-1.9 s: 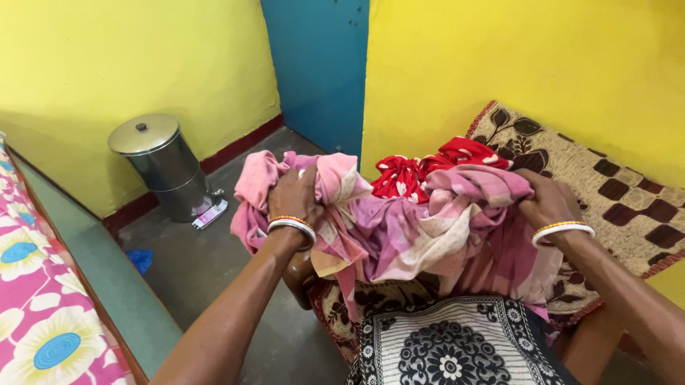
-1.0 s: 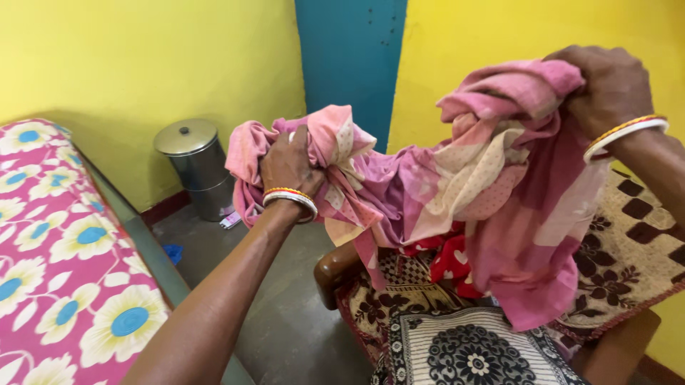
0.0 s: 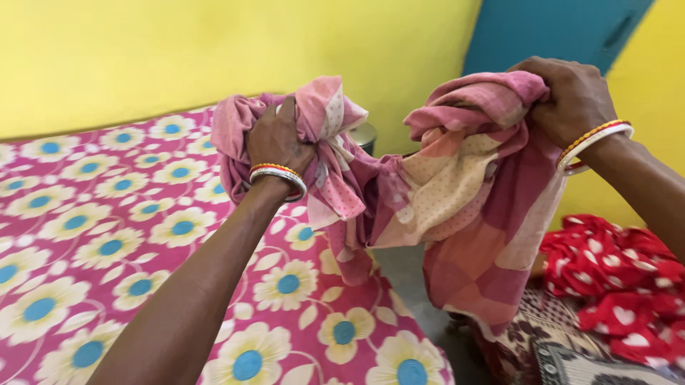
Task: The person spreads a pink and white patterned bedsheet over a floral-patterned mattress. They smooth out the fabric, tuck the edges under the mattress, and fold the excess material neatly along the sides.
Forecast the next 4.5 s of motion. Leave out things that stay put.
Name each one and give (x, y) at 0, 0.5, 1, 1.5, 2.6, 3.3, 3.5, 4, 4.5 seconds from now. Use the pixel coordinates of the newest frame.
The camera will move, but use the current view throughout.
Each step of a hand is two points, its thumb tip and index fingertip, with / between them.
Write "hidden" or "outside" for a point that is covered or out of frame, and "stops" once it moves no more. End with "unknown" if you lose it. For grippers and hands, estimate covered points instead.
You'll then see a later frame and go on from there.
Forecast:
pink and white patchwork bedsheet: (407, 192) (302, 176) (391, 134) (368, 141) (203, 217) (232, 240) (229, 240) (230, 239) (246, 235)
left hand: (306, 137)/(294, 101) (186, 134)/(156, 98) (278, 108)/(251, 78) (245, 123)/(216, 99) (73, 256)/(54, 217) (229, 253)/(213, 236) (227, 250)/(211, 235) (227, 251)/(212, 235) (231, 254)/(214, 238)
right hand: (526, 97)/(512, 78) (397, 68)/(376, 45) (478, 35)/(457, 13) (453, 45)/(429, 28) (299, 152)/(282, 137) (280, 248)/(277, 213) (275, 247)/(273, 214) (275, 246)/(271, 212) (272, 243)/(273, 208)

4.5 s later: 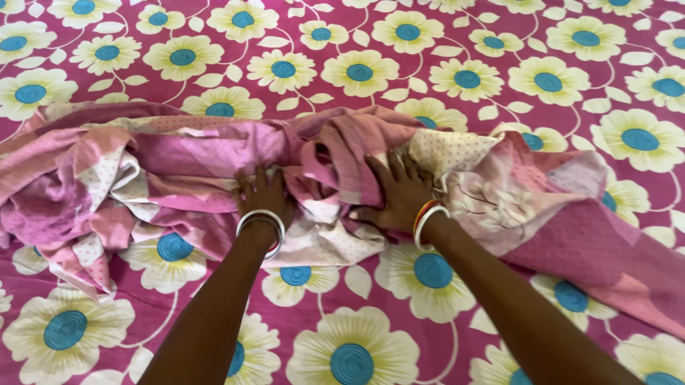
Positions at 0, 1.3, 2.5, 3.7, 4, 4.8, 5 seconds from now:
pink and white patchwork bedsheet: (321, 182) (354, 183) (428, 162) (393, 150) (409, 144) (400, 150) (403, 144)
left hand: (292, 198)/(276, 166) (467, 216)/(438, 170) (486, 199)/(465, 181) (383, 161)/(383, 152) (377, 123)/(374, 122) (417, 178)/(403, 174) (423, 162)/(421, 144)
right hand: (356, 214)/(373, 155) (551, 160)/(547, 141) (529, 198)/(546, 146) (518, 177)/(519, 146) (537, 208)/(538, 177) (612, 132)/(617, 114) (556, 184)/(554, 165)

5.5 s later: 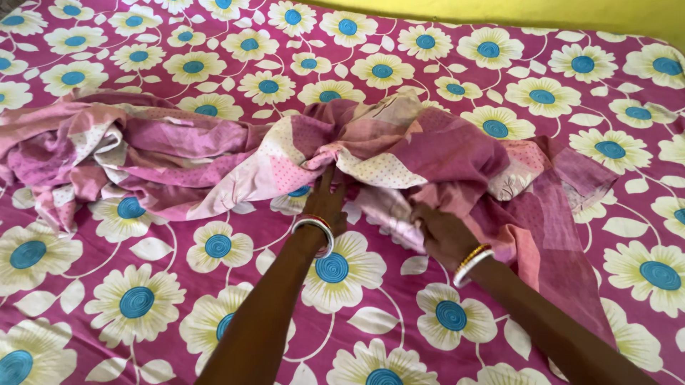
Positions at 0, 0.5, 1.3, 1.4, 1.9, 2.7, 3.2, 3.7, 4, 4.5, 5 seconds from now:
pink and white patchwork bedsheet: (321, 155) (328, 178) (315, 246) (313, 253) (306, 259) (317, 286) (347, 285) (361, 282) (397, 317) outside outside
left hand: (342, 216)/(340, 187) (292, 240)/(291, 222) (232, 339)/(215, 326) (229, 350)/(213, 335) (230, 354)/(231, 317) (289, 371)/(280, 335) outside outside outside outside outside
right hand: (419, 224)/(415, 220) (406, 304)/(400, 295) (380, 372)/(389, 358) (399, 354)/(404, 345) (398, 376)/(403, 342) outside/(410, 359) outside/(531, 365) outside outside outside outside

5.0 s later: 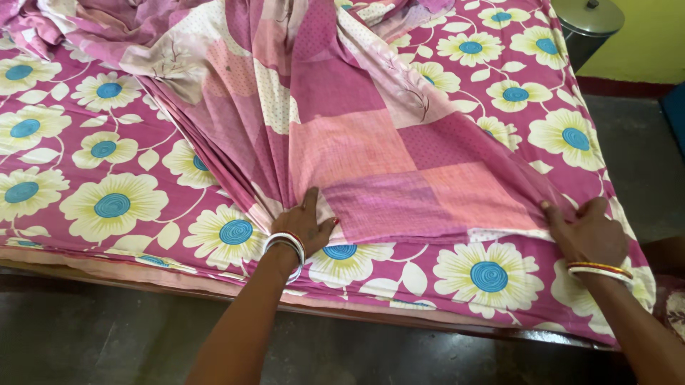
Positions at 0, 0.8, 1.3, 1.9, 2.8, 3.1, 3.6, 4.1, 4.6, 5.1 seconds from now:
pink and white patchwork bedsheet: (316, 107) (315, 148) (335, 158) (351, 167) (378, 185) (380, 183) (376, 179) (392, 185) (395, 190) (394, 192)
left hand: (334, 220)/(311, 188) (367, 308)/(354, 234) (415, 258)/(399, 219) (425, 253)/(413, 216) (449, 287)/(441, 241) (483, 245)/(460, 209) (518, 227)/(486, 195) (542, 216)/(510, 184) (566, 220)/(547, 178) (545, 217)/(538, 180)
right hand: (551, 202)/(584, 217) (631, 287)/(654, 312) (619, 261)/(646, 270) (597, 247)/(602, 255) (631, 262)/(633, 266) (607, 196)/(608, 197) (601, 177)/(604, 180) (572, 182)/(572, 174) (597, 167)/(603, 164) (547, 189)/(546, 171)

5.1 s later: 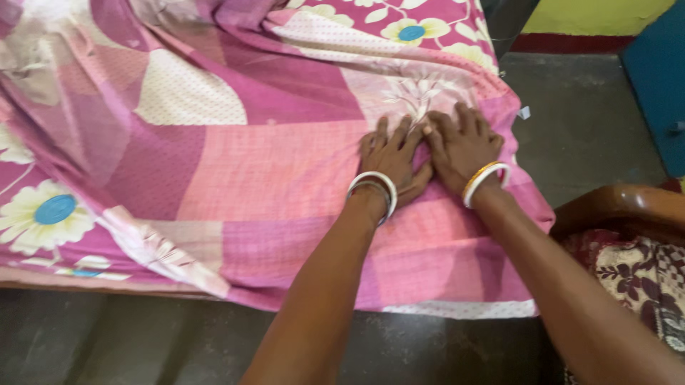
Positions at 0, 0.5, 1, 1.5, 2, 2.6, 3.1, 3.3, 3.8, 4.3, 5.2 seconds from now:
pink and white patchwork bedsheet: (252, 150) (268, 152) (225, 157) (198, 165) (164, 177) (196, 171) (219, 152) (228, 152) (254, 155) (266, 143) (245, 103)
left hand: (429, 168)/(420, 124) (224, 170)/(206, 156) (83, 185)/(72, 189) outside/(21, 194) outside (274, 193)/(250, 156) (299, 196)/(280, 160) (296, 197)/(278, 162) (453, 200)/(436, 143) (465, 123)/(444, 95) (448, 117)/(423, 77)
right hand: (428, 133)/(432, 114) (418, 146)/(426, 115) (137, 269)/(153, 245) (154, 279)/(132, 271) (143, 342)/(148, 326) (397, 175)/(434, 146) (406, 171)/(437, 143) (474, 178)/(508, 157) (561, 211)/(566, 220) (548, 213)/(546, 220) (439, 44)/(440, 47)

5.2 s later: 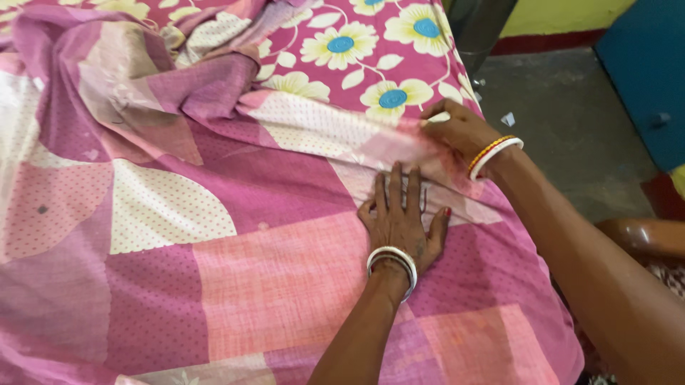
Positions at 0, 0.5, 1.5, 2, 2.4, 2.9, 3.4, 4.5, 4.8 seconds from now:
pink and white patchwork bedsheet: (225, 219) (271, 192) (262, 153) (262, 142) (276, 129) (277, 112) (263, 108) (284, 72) (283, 83)
left hand: (445, 213)/(411, 170) (471, 129)/(453, 112) (468, 111)/(434, 91) (473, 112)/(440, 91) (459, 63)/(438, 48) (460, 70)/(439, 44) (460, 69)/(438, 43) (435, 26)/(421, 1) outside
right hand: (422, 122)/(424, 122) (501, 79)/(500, 84) (390, 79)/(391, 72) (404, 36)/(396, 40) (457, 16)/(457, 11) (438, 7)/(441, 0) (431, 14)/(431, 3) (380, 2)/(371, 4) outside

